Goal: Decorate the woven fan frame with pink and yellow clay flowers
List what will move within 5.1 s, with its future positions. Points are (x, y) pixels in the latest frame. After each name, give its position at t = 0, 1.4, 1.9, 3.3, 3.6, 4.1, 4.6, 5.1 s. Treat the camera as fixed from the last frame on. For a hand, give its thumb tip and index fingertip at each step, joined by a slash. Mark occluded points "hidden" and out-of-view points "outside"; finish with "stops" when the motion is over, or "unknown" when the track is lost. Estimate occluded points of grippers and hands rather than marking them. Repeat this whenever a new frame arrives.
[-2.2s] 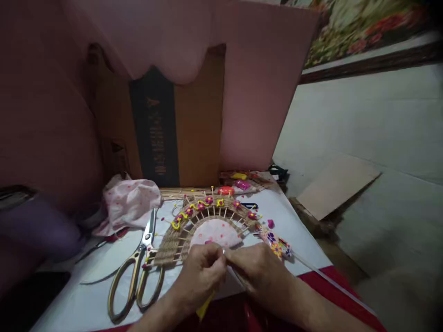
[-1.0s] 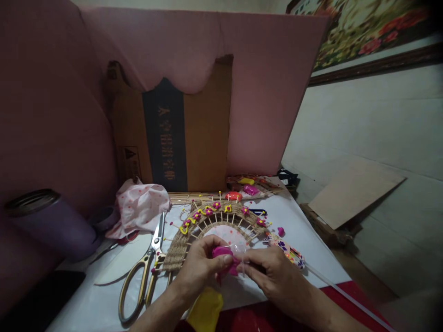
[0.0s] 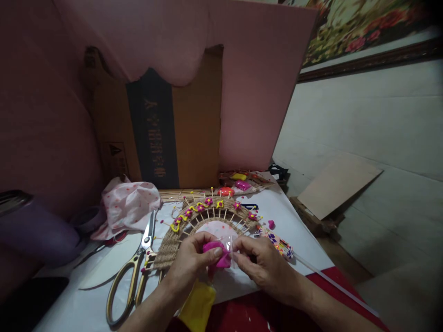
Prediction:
plastic bag of pink clay: (217, 255) (217, 254) (221, 257) (224, 284) (231, 300) (236, 298) stops
small lump of pink clay: (271, 224) (271, 224) (271, 224) (271, 224) (271, 224) (272, 223) (253, 242) (246, 236)
left hand: (226, 248)/(219, 250) (225, 247)/(219, 249) (229, 253)/(223, 252) (234, 257)/(230, 263) (239, 265)/(235, 275) (240, 270)/(239, 260) (231, 254)/(236, 258) (228, 249)/(229, 268)
right hand: (234, 254)/(233, 262) (268, 210)/(265, 222) (232, 248)/(239, 256) (235, 261)/(243, 269) (239, 269)/(245, 275) (270, 221)/(267, 223) (254, 247)/(254, 248) (232, 256)/(230, 261)

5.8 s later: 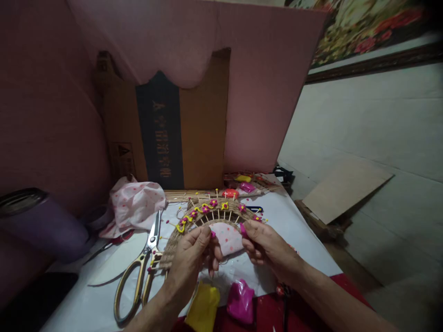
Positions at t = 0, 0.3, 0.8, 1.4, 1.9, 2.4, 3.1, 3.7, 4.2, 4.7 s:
small lump of pink clay: (243, 230) (244, 232) (246, 235) (241, 240) (225, 236) (210, 233) (206, 231) (213, 237) (203, 234) hidden
left hand: (212, 228)/(216, 245) (222, 240)/(220, 238) (225, 248)/(224, 243) (226, 248)/(229, 251) (234, 257)/(245, 254) (210, 226)/(217, 233) (207, 226)/(209, 228) (214, 233)/(212, 244) (205, 229)/(205, 234) (224, 245)/(225, 251)
right hand: (243, 222)/(246, 237) (242, 226)/(239, 234) (243, 227)/(238, 235) (240, 234)/(238, 243) (235, 245)/(228, 252) (233, 226)/(228, 238) (208, 235)/(208, 237) (214, 240)/(208, 236) (229, 221)/(232, 231) (225, 234)/(226, 238)

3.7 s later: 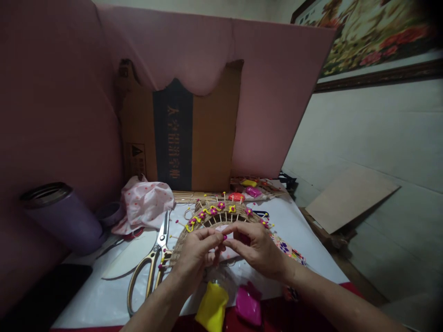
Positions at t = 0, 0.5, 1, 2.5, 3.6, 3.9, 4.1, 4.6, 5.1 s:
small lump of pink clay: (224, 237) (214, 234) hidden hidden (233, 276) stops
left hand: (226, 233)/(224, 243) (217, 229)/(217, 234) (235, 245)/(235, 251) (229, 239)/(229, 248) (182, 210)/(182, 211) (182, 208)/(179, 210) (184, 209)/(181, 211) (185, 210)/(183, 213) (186, 211)/(185, 214)
right hand: (225, 240)/(220, 236) (240, 222)/(242, 232) (237, 235)/(237, 238) (239, 238)/(240, 244) (207, 225)/(208, 226) (204, 224)/(200, 224) (202, 225)/(200, 227) (199, 224)/(196, 225) (200, 224)/(197, 225)

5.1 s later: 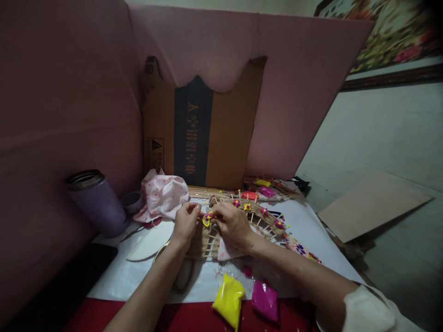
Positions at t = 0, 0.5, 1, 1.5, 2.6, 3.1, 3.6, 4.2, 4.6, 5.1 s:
small lump of pink clay: (248, 271) (248, 271) (248, 271) (248, 271) (248, 271) (248, 271) (251, 247) (252, 240) (259, 238) (269, 257)
left hand: (204, 204)/(201, 207) (204, 204)/(202, 208) (206, 204)/(202, 208) (205, 205)/(202, 208) (206, 206)/(202, 208) (198, 201)/(196, 199) (240, 226)/(239, 231) (250, 242)/(251, 251) (236, 217)/(240, 236) (247, 232)/(238, 235)
right hand: (216, 218)/(213, 218) (220, 227)/(213, 219) (222, 231)/(212, 221) (226, 230)/(213, 221) (226, 223)/(217, 210) (258, 258)/(253, 262) (258, 250)/(254, 250) (253, 246)/(246, 238) (257, 240)/(255, 239) (269, 256)/(269, 260)

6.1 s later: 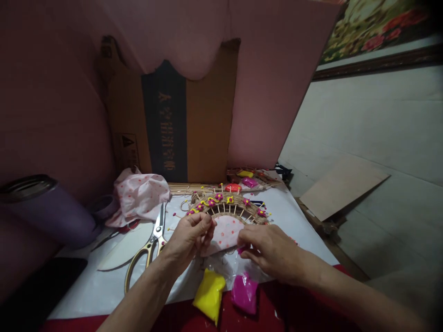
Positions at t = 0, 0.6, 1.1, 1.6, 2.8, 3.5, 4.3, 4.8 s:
small lump of pink clay: (242, 251) (248, 254) (253, 256) stops
left hand: (214, 216)/(213, 227) (215, 217)/(213, 232) (176, 197)/(172, 197) (184, 203)/(180, 205) (185, 205)/(183, 208) stops
right hand: (244, 254)/(243, 251) (219, 227)/(215, 227) (200, 221)/(201, 222) (190, 221)/(193, 221) (190, 219)/(193, 221) (203, 241)/(188, 223) (203, 236)/(192, 225) (201, 233)/(194, 226)

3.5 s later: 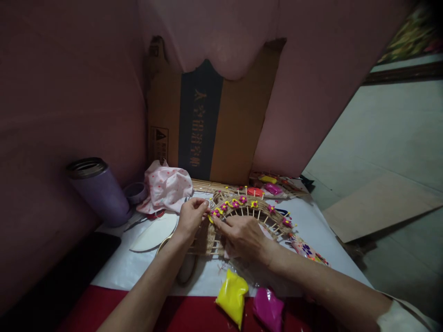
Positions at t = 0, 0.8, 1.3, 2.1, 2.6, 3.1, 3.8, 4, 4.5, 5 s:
left hand: (213, 201)/(209, 204) (213, 200)/(209, 205) (213, 200)/(209, 205) (212, 203)/(208, 204) (213, 203)/(209, 205) (213, 201)/(209, 205) (212, 202)/(208, 205) (213, 201)/(208, 205) (217, 206)/(211, 202) (221, 215)/(215, 208)
right hand: (226, 239)/(213, 219) (226, 234)/(216, 222) (225, 231)/(218, 223) (212, 218)/(211, 217) (213, 218)/(213, 218) (216, 218)/(213, 219) (220, 234)/(214, 222) (220, 233)/(214, 221) (265, 215)/(257, 209) (303, 202)/(295, 205)

